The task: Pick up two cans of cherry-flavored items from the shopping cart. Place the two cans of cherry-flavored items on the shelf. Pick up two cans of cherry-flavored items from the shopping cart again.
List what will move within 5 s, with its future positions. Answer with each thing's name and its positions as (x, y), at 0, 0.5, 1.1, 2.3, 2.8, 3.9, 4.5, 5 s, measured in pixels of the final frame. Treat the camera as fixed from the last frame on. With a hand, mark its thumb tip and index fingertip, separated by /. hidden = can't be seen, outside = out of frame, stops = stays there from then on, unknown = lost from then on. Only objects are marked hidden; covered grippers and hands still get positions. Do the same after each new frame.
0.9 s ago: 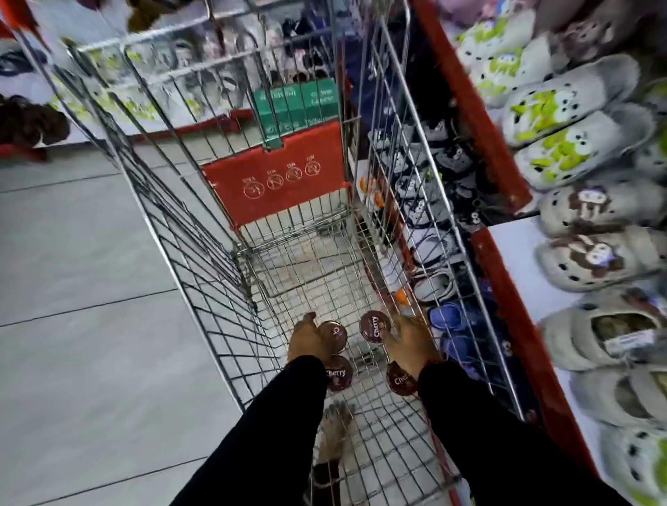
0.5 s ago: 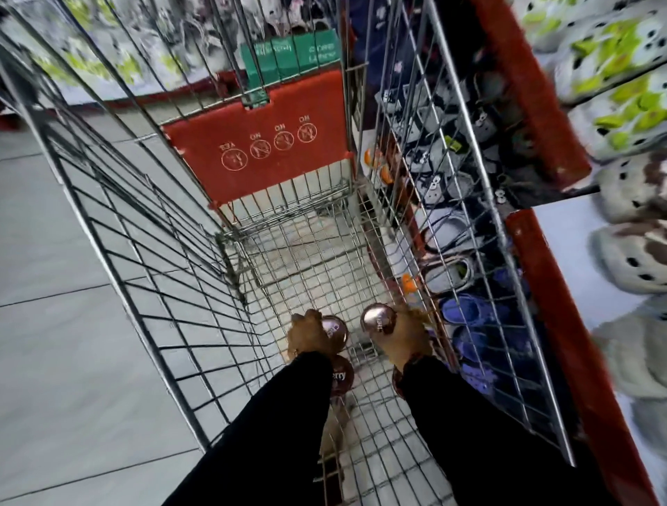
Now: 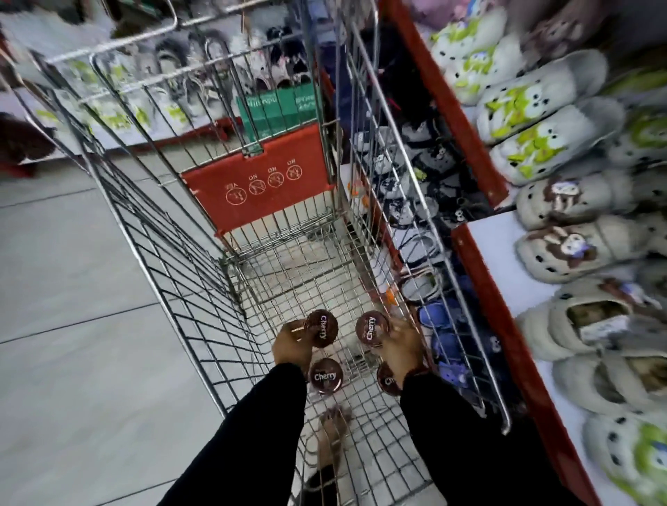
round maroon Cherry tin: (321, 328) (357, 356) hidden hidden hidden hidden hidden hidden
round maroon Cherry tin: (372, 329) (442, 349) hidden hidden hidden hidden hidden hidden
left hand: (318, 328)/(309, 328) (343, 364)/(330, 349) unknown
right hand: (380, 337)/(384, 326) (459, 380)/(466, 351) unknown

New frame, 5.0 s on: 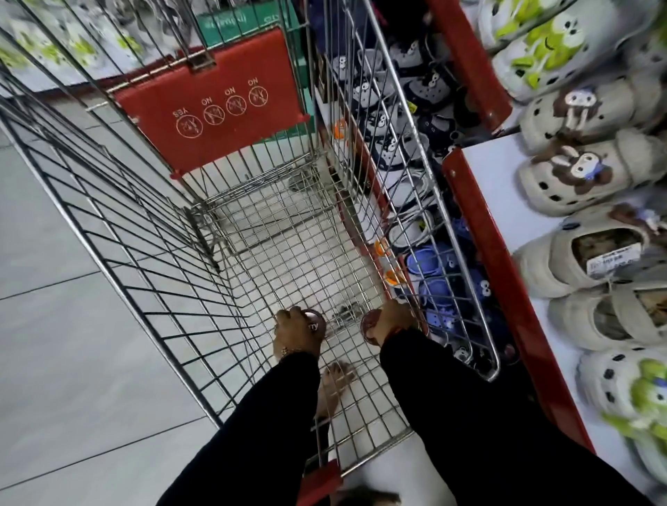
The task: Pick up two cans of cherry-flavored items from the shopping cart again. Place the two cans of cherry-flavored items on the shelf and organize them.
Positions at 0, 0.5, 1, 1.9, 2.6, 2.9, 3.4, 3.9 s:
round maroon Cherry tin: (311, 326) (317, 328) (356, 350) hidden hidden hidden hidden hidden
round maroon Cherry tin: (375, 327) (373, 320) (480, 323) hidden hidden hidden hidden hidden
left hand: (323, 323)/(299, 314) (314, 318)/(309, 328) (344, 361)/(337, 342) unknown
right hand: (368, 331)/(388, 315) (395, 319)/(401, 312) (532, 339)/(512, 319) unknown

